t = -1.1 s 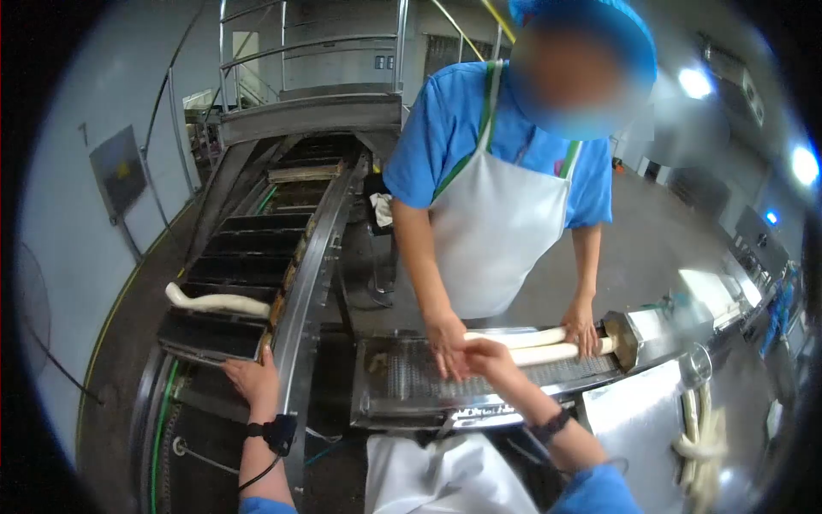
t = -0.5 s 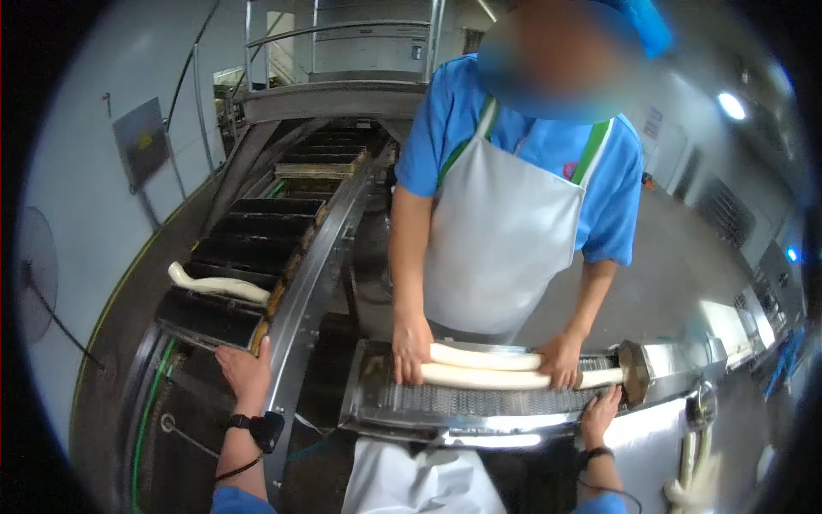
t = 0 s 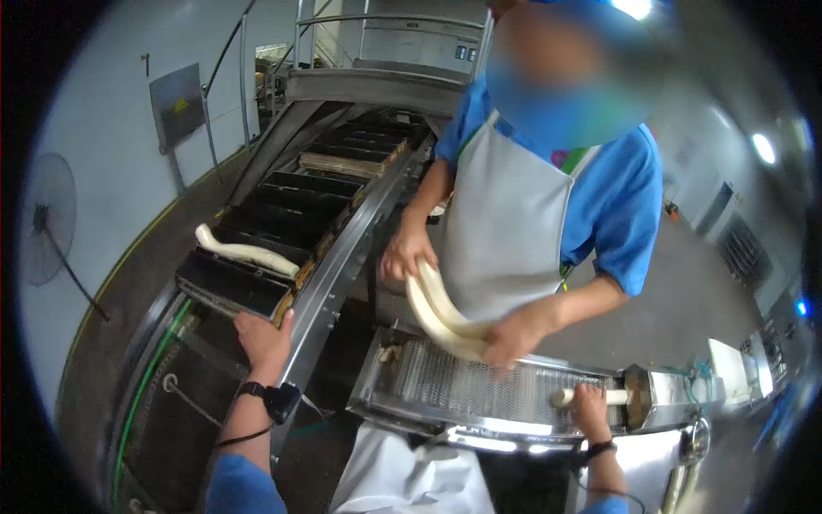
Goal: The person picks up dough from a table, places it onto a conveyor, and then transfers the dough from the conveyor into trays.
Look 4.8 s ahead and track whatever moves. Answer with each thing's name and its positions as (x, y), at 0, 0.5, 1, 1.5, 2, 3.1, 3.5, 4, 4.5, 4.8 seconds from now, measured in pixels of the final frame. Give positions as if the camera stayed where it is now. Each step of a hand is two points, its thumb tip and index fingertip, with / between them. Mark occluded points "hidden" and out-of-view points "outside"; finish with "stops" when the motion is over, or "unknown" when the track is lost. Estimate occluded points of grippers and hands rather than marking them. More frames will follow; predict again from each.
long white dough log: (593, 397) (566, 381) (243, 266) (232, 292) (232, 292) (232, 292) (232, 292) (214, 302) (193, 333) (168, 288)
long white dough log: hidden hidden hidden (618, 398) (608, 398) (239, 241) stops
long white dough log: (247, 253) (247, 253) (247, 253) (247, 253) (247, 253) (247, 253) (247, 253) (247, 253) (247, 253) (200, 283)
black multi-slot baking tray: (267, 239) (244, 240) (241, 248) (259, 242) (262, 243) (233, 241) (241, 237) (242, 253) stops
left hand: (289, 315)/(240, 313) (285, 313)/(238, 312) (283, 314)/(233, 314) (286, 313)/(236, 311) (287, 313)/(236, 312) (282, 313)/(233, 313) (284, 312)/(234, 313) (253, 296)/(223, 290) (215, 324)/(209, 314) (225, 274)/(205, 262)
right hand: (578, 401)/(578, 390) (550, 383)/(555, 371) (438, 315)/(427, 250) (591, 418)/(605, 406) (593, 409)/(597, 386) (484, 338)/(492, 271) (599, 478)/(613, 467) (612, 488)/(626, 485) (608, 489)/(624, 480) (613, 481)/(631, 477)

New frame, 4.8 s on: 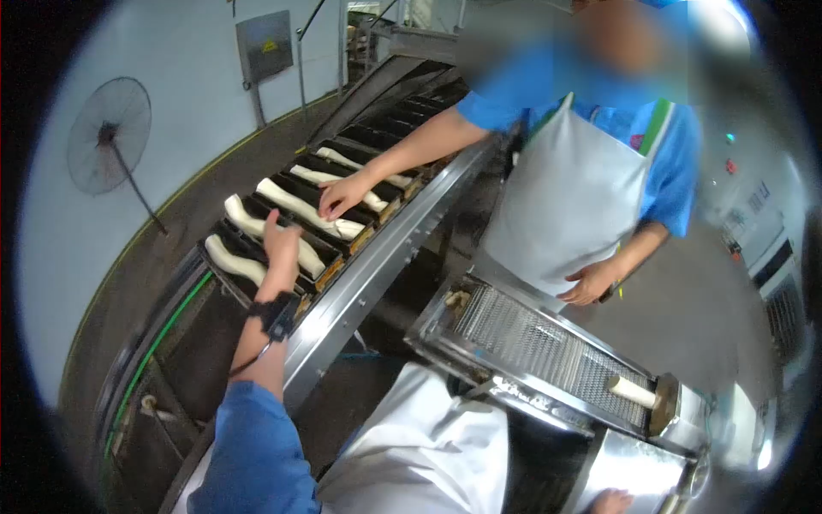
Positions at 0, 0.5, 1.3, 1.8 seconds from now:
long white dough log: (633, 392) (633, 392) (639, 353) (667, 428)
long white dough log: (271, 233) (272, 236) (258, 247) hidden
left hand: (296, 229)/(276, 215) (284, 223)/(271, 232) (425, 244)/(435, 238) (472, 220)/(477, 212)
right hand: (610, 485)/(626, 487) (620, 419)/(635, 409) (634, 386)/(646, 377) (666, 460)/(679, 450)

